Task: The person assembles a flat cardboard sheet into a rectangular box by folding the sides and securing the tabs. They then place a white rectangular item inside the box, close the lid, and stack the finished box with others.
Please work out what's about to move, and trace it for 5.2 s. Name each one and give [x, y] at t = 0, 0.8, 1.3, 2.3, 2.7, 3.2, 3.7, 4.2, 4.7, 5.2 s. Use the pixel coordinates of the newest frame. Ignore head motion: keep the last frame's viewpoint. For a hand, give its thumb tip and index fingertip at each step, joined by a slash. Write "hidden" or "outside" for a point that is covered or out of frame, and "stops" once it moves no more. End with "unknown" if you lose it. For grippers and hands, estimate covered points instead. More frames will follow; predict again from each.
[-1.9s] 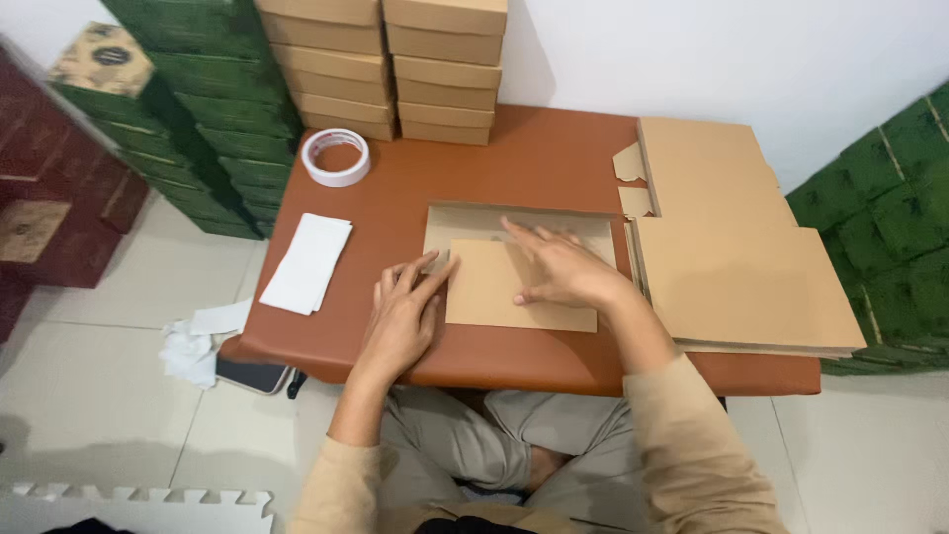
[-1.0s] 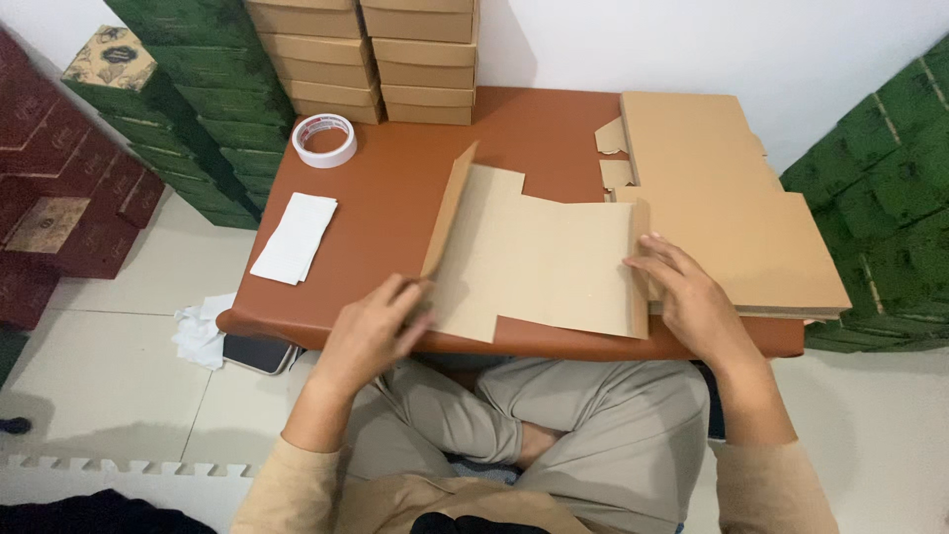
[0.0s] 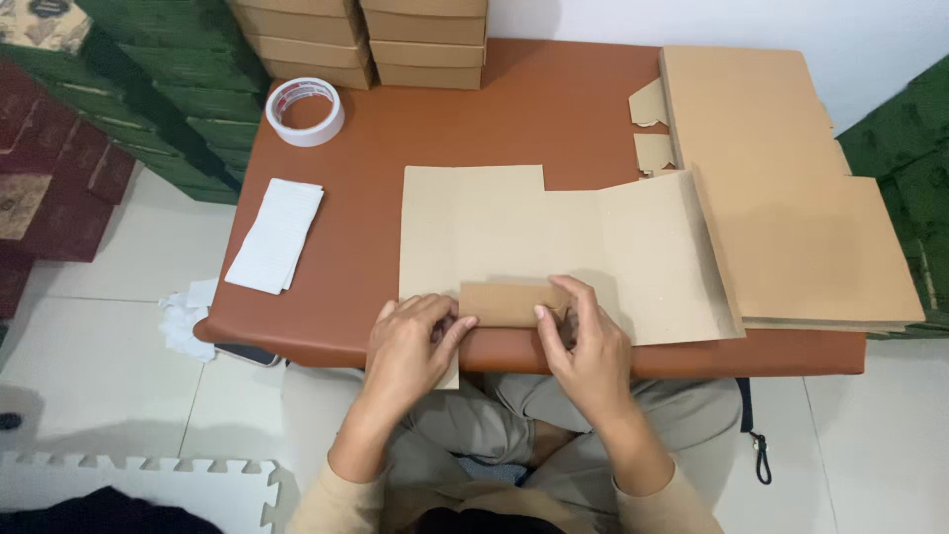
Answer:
brown cardboard box blank: [564, 260] [553, 253] [557, 257] [499, 264] [562, 249] [585, 256] [597, 259] [594, 265] [584, 265] [587, 257]
left hand: [472, 317]/[454, 328] [458, 307]/[472, 287] [450, 308]/[474, 283] [488, 354]/[483, 311] [445, 388]/[438, 277] [457, 371]/[466, 365] [447, 301]/[420, 317] [444, 293]/[438, 273] [432, 287]/[432, 271] [467, 238]/[462, 170]
right hand: [542, 310]/[555, 283] [462, 343]/[462, 308] [574, 369]/[566, 336] [591, 337]/[603, 269] [707, 280]/[829, 289] [515, 309]/[508, 266] [536, 318]/[537, 264] [485, 359]/[475, 334] [420, 358]/[411, 335] [544, 236]/[538, 158]

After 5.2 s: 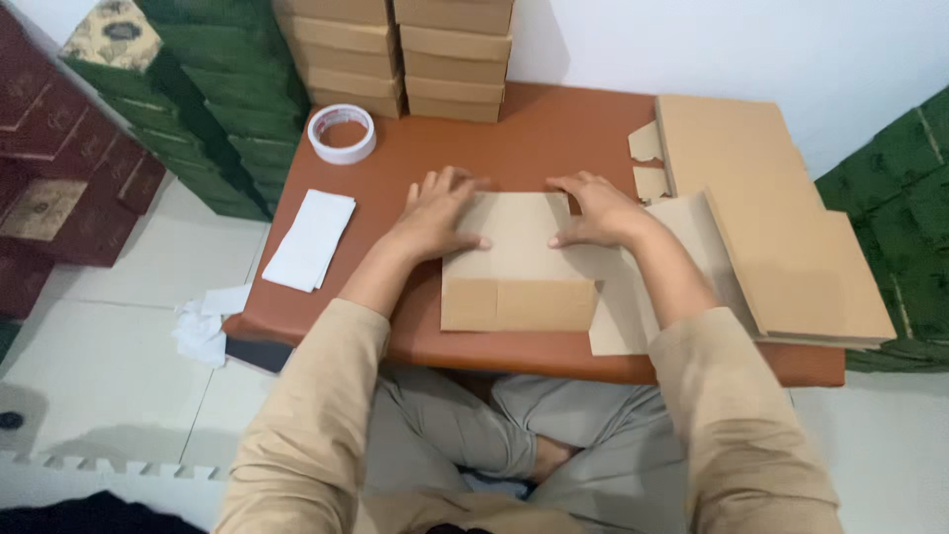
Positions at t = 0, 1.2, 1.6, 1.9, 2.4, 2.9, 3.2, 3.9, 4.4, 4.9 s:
brown cardboard box blank: [593, 270] [582, 269] [586, 271] [580, 276] [576, 257] [576, 264] [571, 262] [570, 261] [576, 273] [530, 248]
left hand: [485, 249]/[483, 189] [483, 237]/[492, 241] [482, 238]/[478, 244] [469, 217]/[462, 174] [454, 231]/[450, 179] [439, 237]/[442, 225] [432, 235]/[439, 233] [438, 212]/[441, 208] [462, 258]/[461, 233] [483, 217]/[474, 188]
right hand: [554, 250]/[551, 182] [537, 259]/[519, 244] [536, 259]/[520, 244] [571, 252]/[568, 252] [485, 233]/[475, 204] [484, 230]/[473, 221] [488, 245]/[474, 237] [456, 214]/[444, 202] [700, 309]/[746, 240] [628, 165]/[625, 123]

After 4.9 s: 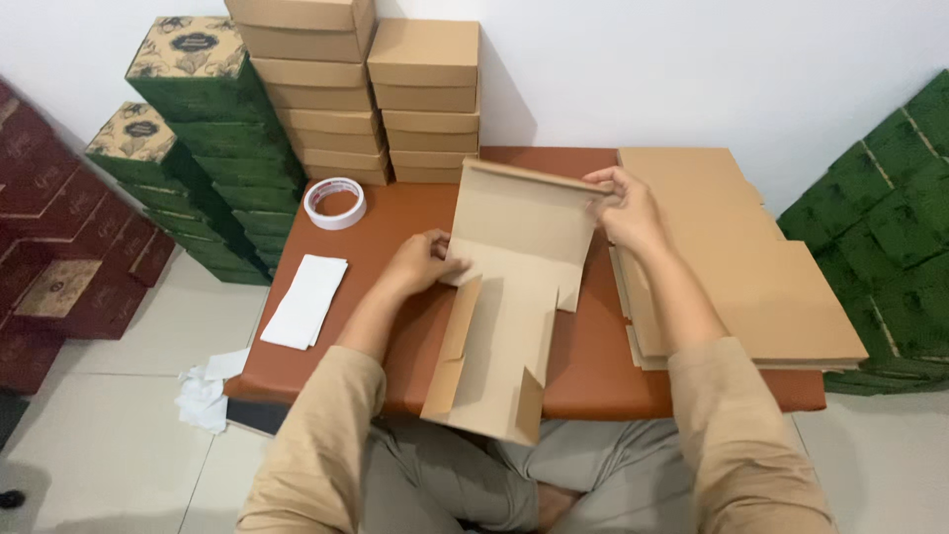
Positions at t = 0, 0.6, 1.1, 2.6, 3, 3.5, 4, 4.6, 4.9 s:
brown cardboard box blank: [512, 297] [500, 292] [502, 306] [508, 317] [504, 317] [502, 317] [511, 321] [512, 329] [507, 329]
left hand: [466, 271]/[457, 245] [443, 261]/[433, 256] [460, 368]/[482, 383] [469, 401]/[460, 389] [463, 385]/[463, 380] [461, 386]/[454, 381] [480, 355]/[470, 316] stops
right hand: [593, 216]/[586, 180] [573, 295]/[616, 245] [621, 276]/[614, 259] [498, 366]/[500, 366] [512, 385]/[499, 377] [485, 373]/[471, 373] [495, 298]/[488, 272] [486, 287]/[494, 294] [495, 307]/[487, 300]

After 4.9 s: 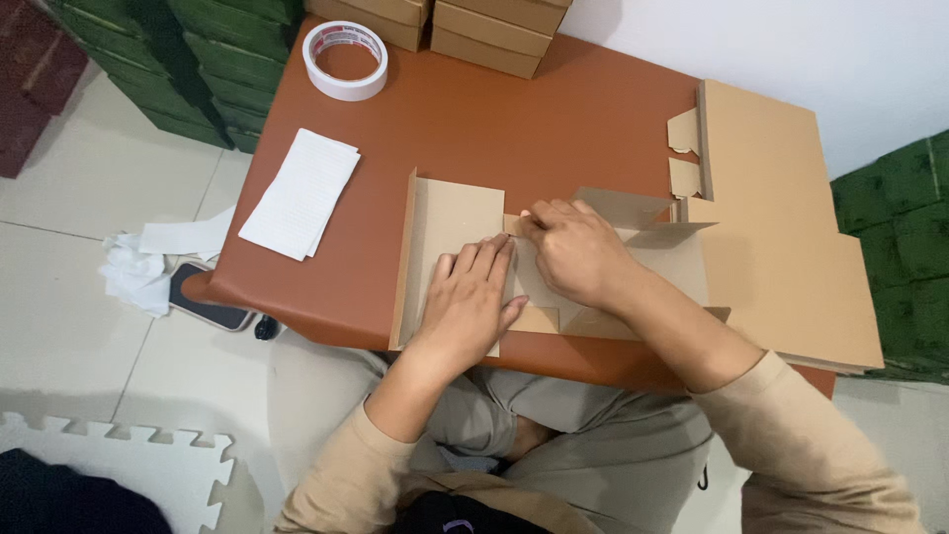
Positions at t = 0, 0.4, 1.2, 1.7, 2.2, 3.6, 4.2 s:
brown cardboard box blank: [552, 271] [552, 270] [572, 275] [564, 267] [547, 258] [546, 260] [553, 265]
left hand: [523, 302]/[510, 243] [525, 303]/[509, 250] [426, 356]/[430, 328] [412, 313]/[406, 311] [404, 295]/[396, 301] [423, 211]/[423, 180] [408, 231]/[422, 210]
right hand: [541, 243]/[528, 231] [546, 233]/[537, 229] [473, 378]/[466, 341] [476, 322]/[470, 311] [484, 334]/[472, 312] [485, 208]/[479, 190] [458, 242]/[465, 218]

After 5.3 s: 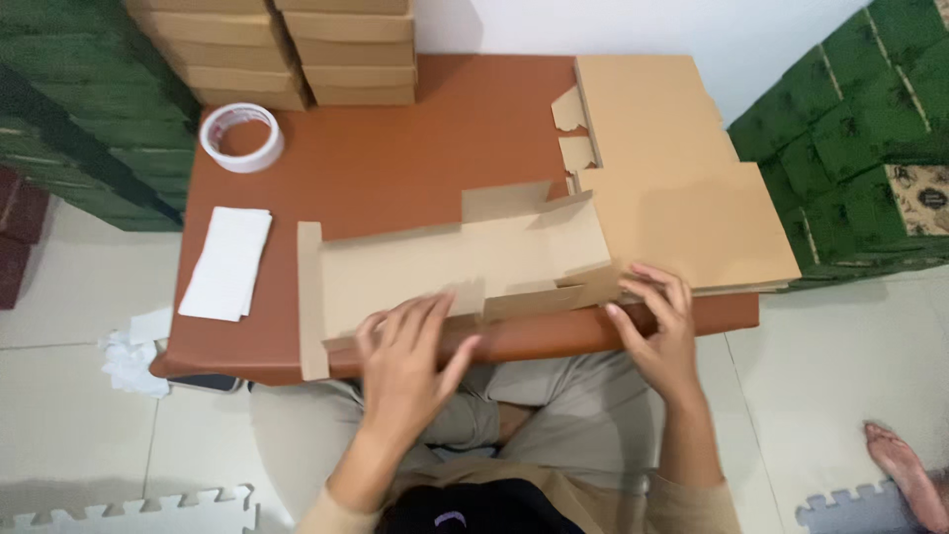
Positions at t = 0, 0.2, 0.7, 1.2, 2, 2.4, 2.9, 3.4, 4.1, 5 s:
brown cardboard box blank: [463, 267] [456, 264] [409, 244] [405, 235] [405, 233] [405, 236] [404, 234] [405, 235] [420, 222] [436, 225]
left hand: [475, 340]/[452, 297] [489, 311]/[486, 305] [485, 294]/[484, 301] [491, 300]/[486, 293] [515, 306]/[511, 322] [514, 309]/[510, 322] [512, 311]/[513, 312] [512, 310]/[517, 308] [502, 313]/[507, 312] [476, 321]/[479, 328]
right hand: [606, 307]/[618, 281] [596, 297]/[603, 294] [552, 289]/[537, 287] [546, 294]/[534, 293] [528, 289]/[519, 293] [524, 294]/[516, 300] [528, 295]/[515, 301] [529, 294]/[517, 296] [518, 322]/[522, 318] [611, 214]/[569, 202]

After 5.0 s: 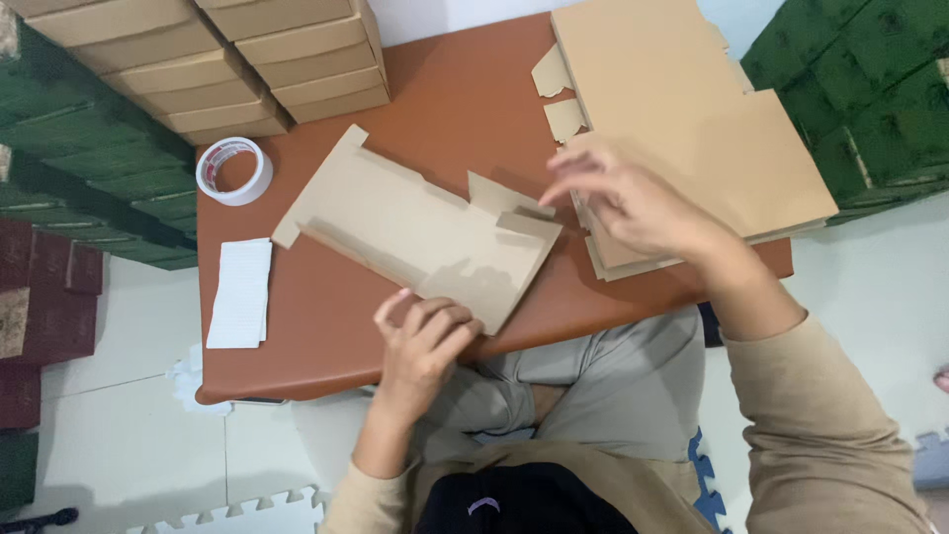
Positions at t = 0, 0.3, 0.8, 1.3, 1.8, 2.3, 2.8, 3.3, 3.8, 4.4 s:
brown cardboard box blank: [415, 234] [411, 233] [430, 249] [416, 271] [441, 254] [439, 253] [434, 247] [449, 237] [446, 244] [442, 259]
left hand: [471, 324]/[476, 330] [407, 334]/[423, 346] [421, 388]/[395, 338] [391, 369]/[397, 371] [398, 367]/[404, 367] [400, 369]/[399, 373] [434, 391]/[413, 378] [405, 391]/[406, 390] [409, 382]/[405, 386] [424, 350]/[426, 341]
right hand: [593, 193]/[544, 189] [547, 235]/[529, 236] [501, 331]/[501, 340] [415, 381]/[417, 385] [426, 379]/[421, 379] [426, 380]/[419, 380] [428, 367]/[431, 375] [402, 363]/[433, 374] [404, 360]/[404, 360] [494, 292]/[490, 279]

